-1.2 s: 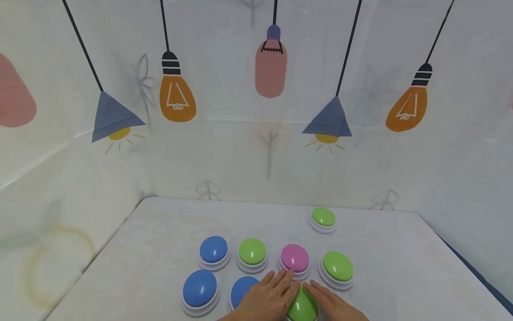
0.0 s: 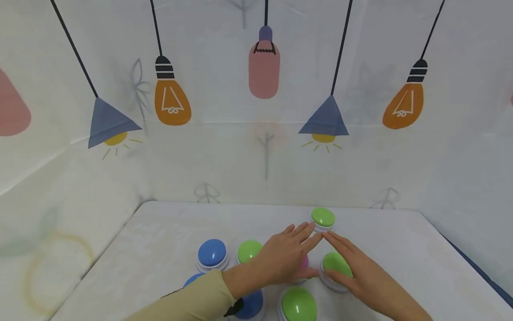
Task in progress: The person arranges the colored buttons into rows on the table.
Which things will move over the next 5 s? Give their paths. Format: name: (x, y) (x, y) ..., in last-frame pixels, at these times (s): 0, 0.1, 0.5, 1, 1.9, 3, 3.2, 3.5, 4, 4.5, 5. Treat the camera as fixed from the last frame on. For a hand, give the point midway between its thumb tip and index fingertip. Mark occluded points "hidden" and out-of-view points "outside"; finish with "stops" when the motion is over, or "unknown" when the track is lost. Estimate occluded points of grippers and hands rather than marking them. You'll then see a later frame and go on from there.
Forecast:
left hand: (323, 258) (325, 249) (328, 228) (326, 222) (325, 222) (322, 226) (322, 226) (323, 225) (323, 221) stops
right hand: (326, 255) (328, 247) (330, 226) (331, 220) (323, 218) (323, 220) (323, 220) (324, 221) (325, 218) (325, 216) (328, 216)

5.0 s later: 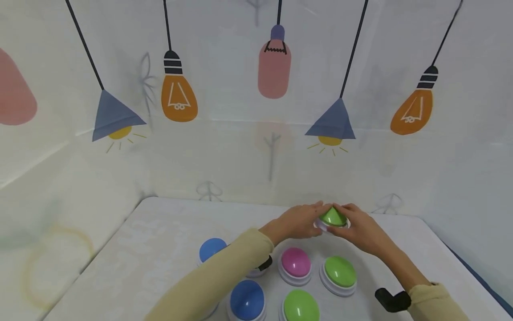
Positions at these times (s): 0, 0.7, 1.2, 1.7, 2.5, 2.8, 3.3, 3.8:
green button with white base: (333, 218) (336, 245) (344, 272) (352, 298) (352, 318) (352, 319) (353, 318) (352, 315)
left hand: (331, 222) (335, 251) (343, 278) (351, 304) outside outside outside unknown
right hand: (333, 219) (337, 248) (343, 276) (351, 300) outside outside outside unknown

